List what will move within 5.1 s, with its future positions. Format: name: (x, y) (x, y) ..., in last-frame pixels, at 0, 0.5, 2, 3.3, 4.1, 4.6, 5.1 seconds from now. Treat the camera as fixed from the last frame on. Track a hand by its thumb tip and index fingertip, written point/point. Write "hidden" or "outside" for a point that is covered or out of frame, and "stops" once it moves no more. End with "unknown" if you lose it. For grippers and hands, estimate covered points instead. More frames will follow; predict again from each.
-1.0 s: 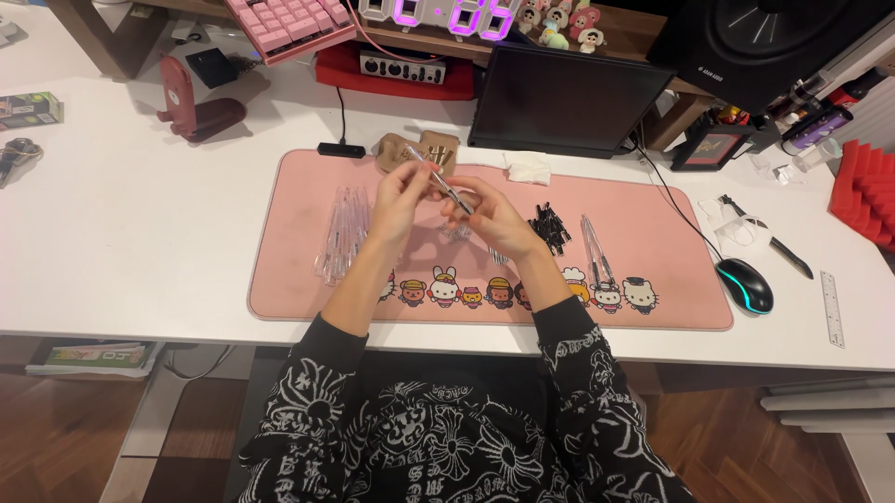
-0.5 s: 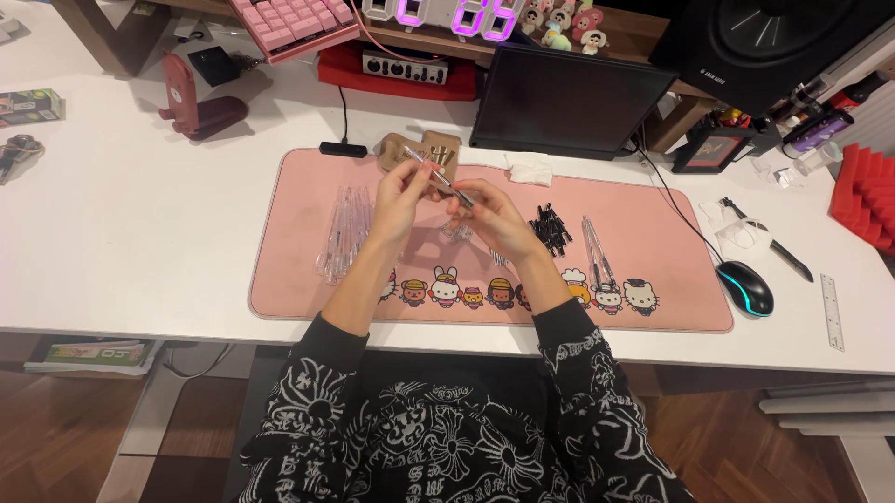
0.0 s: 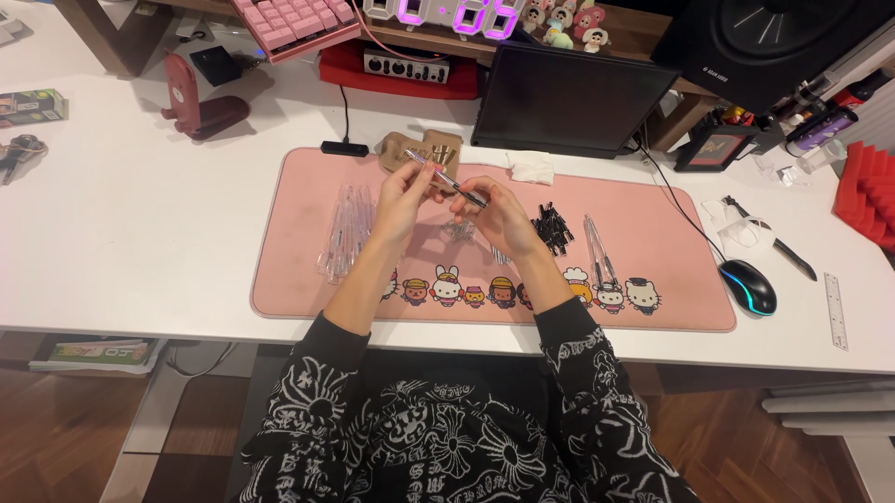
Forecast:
right hand: (494, 185)/(461, 185) (490, 194)/(455, 162) (477, 186)/(474, 179) (491, 175)/(487, 172) (463, 220)/(449, 180) (463, 224)/(457, 199) (490, 202)/(461, 189)

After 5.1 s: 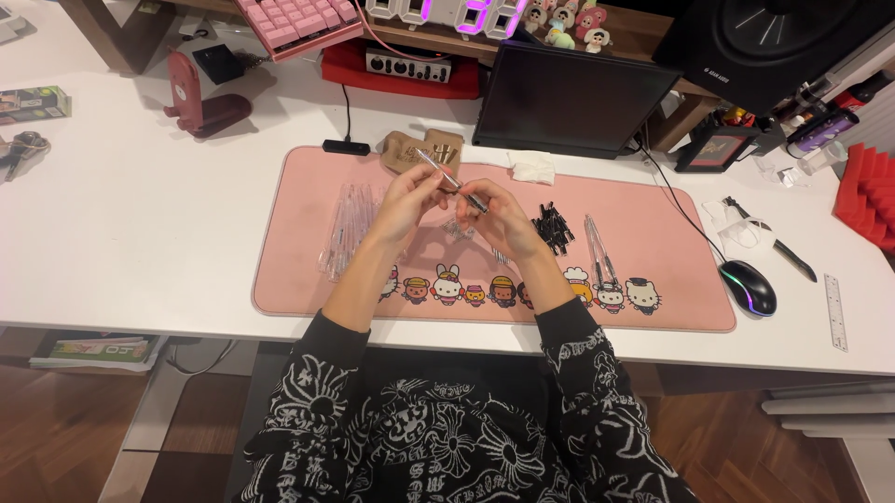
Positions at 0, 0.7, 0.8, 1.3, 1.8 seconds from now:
clear pen with black grip: (452, 180) (448, 206) (449, 211) (479, 178) (491, 170)
left hand: (441, 171)/(451, 168) (453, 193)/(466, 196) (461, 196)/(474, 199) (434, 163)/(455, 179) (467, 211)/(472, 201)
right hand: (491, 202)/(462, 188) (480, 182)/(467, 163) (479, 180)/(469, 175) (524, 160)/(513, 158) (492, 175)/(478, 168)

